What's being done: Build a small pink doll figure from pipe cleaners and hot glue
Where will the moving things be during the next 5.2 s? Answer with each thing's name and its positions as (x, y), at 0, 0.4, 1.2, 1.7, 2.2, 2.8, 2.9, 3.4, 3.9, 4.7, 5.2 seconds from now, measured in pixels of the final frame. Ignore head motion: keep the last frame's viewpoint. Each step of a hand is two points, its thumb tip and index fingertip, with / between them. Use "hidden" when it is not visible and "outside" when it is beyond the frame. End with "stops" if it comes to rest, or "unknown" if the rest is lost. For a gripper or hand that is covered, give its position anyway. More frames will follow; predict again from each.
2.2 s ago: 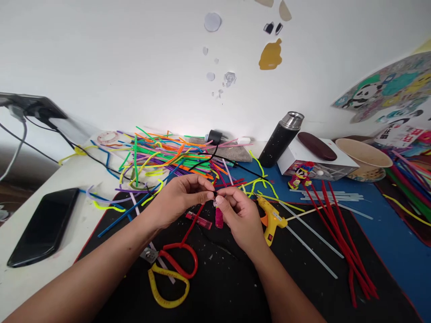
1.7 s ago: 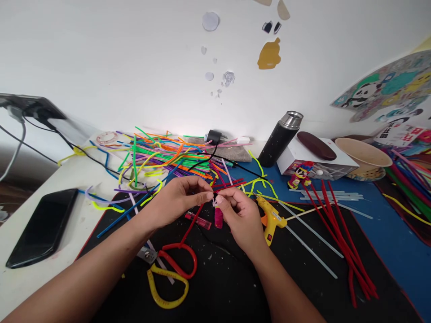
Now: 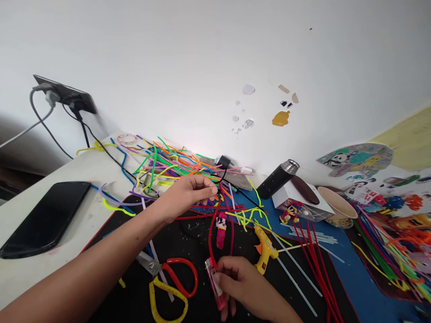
red lighter: (215, 283) (205, 312) (219, 231) (221, 223) (226, 231) (222, 232) (221, 231) (217, 232) (215, 233) stops
small black pipe cleaner piece: (218, 189) (222, 196) (223, 199) (217, 191) (218, 202) (211, 219) (211, 220) (211, 223) (209, 226) (207, 228) (207, 230)
left hand: (223, 193)/(214, 195) (227, 200)/(217, 201) (229, 199)/(219, 202) (222, 189)/(213, 194) (222, 201)/(214, 202) (214, 216)/(209, 218) (214, 219)/(209, 220) (214, 222)/(208, 224) (213, 224)/(207, 226) (212, 227)/(205, 229) (213, 230)/(205, 231)
right hand: (209, 276)/(215, 287) (206, 315)/(202, 316) (218, 215)/(208, 226) (215, 209)/(209, 218) (227, 212)/(219, 225) (217, 231)/(214, 244) (213, 228)/(218, 245) (206, 229)/(215, 244) (204, 231)/(211, 246) (201, 234)/(210, 247) (201, 233)/(205, 247)

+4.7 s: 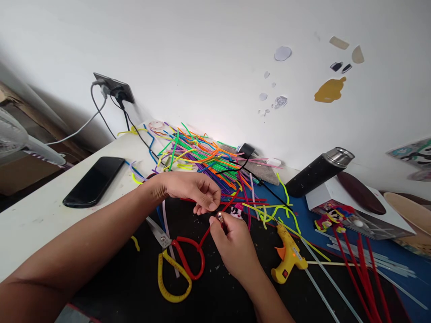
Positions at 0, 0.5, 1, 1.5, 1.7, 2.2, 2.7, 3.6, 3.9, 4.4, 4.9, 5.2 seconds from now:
red lighter: (221, 221) (221, 221) (223, 222) (226, 219) (225, 220) (224, 219) (224, 219) (224, 217) (226, 215) (228, 214) (231, 211) (232, 210)
small black pipe cleaner piece: (214, 213) (214, 214) (215, 206) (217, 207) (217, 208) (218, 209) (218, 209) (217, 208) (218, 202) stops
left hand: (219, 211)/(212, 213) (219, 214)/(213, 215) (221, 203)/(214, 203) (223, 205)/(215, 205) (224, 207)/(217, 206) (224, 207)/(217, 208) (224, 208)/(217, 208) (224, 206)/(216, 207) (222, 201)/(214, 202) (221, 201)/(214, 202) (219, 203)/(212, 203) (216, 204)/(212, 204)
right hand: (209, 219)/(218, 234) (209, 218)/(213, 233) (210, 218)/(220, 232) (215, 212)/(225, 233) (214, 214)/(222, 233) (213, 215)/(219, 233) (213, 215)/(220, 232) (213, 212)/(219, 230) (216, 211)/(223, 228) (218, 209)/(224, 225) (220, 206)/(227, 221) (222, 204)/(219, 216)

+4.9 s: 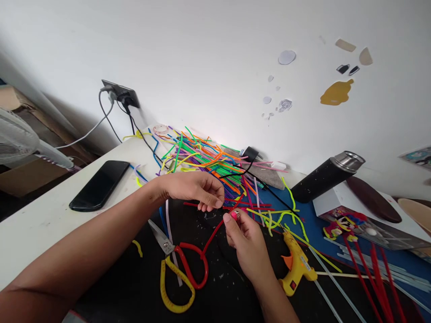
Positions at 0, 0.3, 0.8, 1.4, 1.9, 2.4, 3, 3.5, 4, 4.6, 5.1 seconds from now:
red lighter: (235, 218) (236, 216) (216, 235) (210, 246) stops
small black pipe cleaner piece: (221, 208) (220, 208) (218, 175) (223, 202) (227, 210) (226, 212) (228, 209) stops
left hand: (223, 209)/(216, 209) (220, 210)/(216, 210) (222, 177)/(212, 180) (225, 202)/(217, 201) (226, 213)/(220, 213) (230, 212)/(221, 213) (236, 206)/(225, 208) (239, 205)/(226, 209) (234, 213)/(224, 213) (233, 207)/(223, 207) (235, 209)/(225, 210)
right hand: (224, 212)/(231, 228) (226, 210)/(223, 222) (204, 234)/(204, 238) (222, 218)/(217, 218) (227, 211)/(224, 217) (225, 213)/(224, 219) (227, 211)/(225, 219) (228, 211)/(226, 219) (225, 213)/(223, 220) (229, 209)/(224, 214) (226, 212)/(224, 219)

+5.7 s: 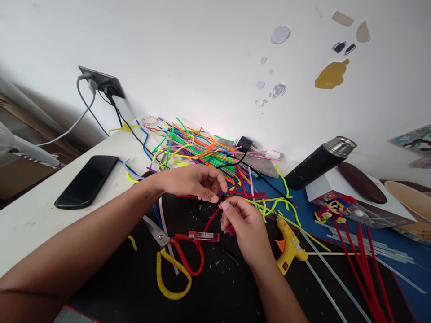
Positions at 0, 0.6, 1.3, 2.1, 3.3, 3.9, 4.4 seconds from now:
small black pipe cleaner piece: (222, 199) (223, 199) (221, 201) (222, 197) (222, 200) (223, 198) (273, 183)
left hand: (221, 205)/(226, 194) (223, 203)/(222, 199) (225, 201)/(220, 200) (227, 197)/(219, 196) (225, 201)/(218, 200) (227, 199)/(220, 200) (222, 169)/(209, 170)
right hand: (221, 200)/(221, 209) (221, 201)/(220, 210) (220, 202)/(219, 210) (222, 199)/(218, 206) (221, 202)/(220, 208) (221, 200)/(220, 208) (271, 185)/(267, 191)

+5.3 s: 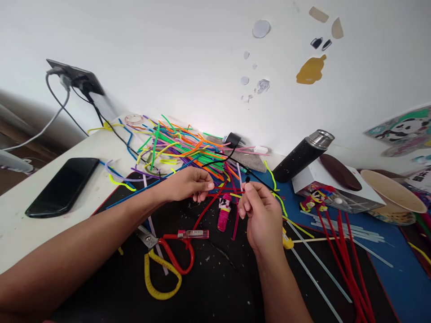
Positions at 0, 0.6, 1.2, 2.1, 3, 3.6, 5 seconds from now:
small black pipe cleaner piece: (247, 179) (251, 178) (254, 178) (242, 181) (234, 191) (224, 202) (219, 188)
yellow hot glue gun: (287, 240) (287, 240) (287, 240) (287, 240) (287, 240) (287, 240) (276, 232)
left hand: (220, 187)/(207, 193) (225, 207)/(226, 192) (227, 215)/(237, 193) (220, 206)/(228, 196) (237, 192)/(236, 189) (229, 191)/(224, 198) (226, 185)/(218, 192)
right hand: (247, 181)/(243, 189) (251, 181)/(247, 189) (255, 181)/(248, 187) (243, 183)/(238, 191) (234, 193)/(229, 202) (225, 208)/(218, 216) (262, 243)/(273, 239)

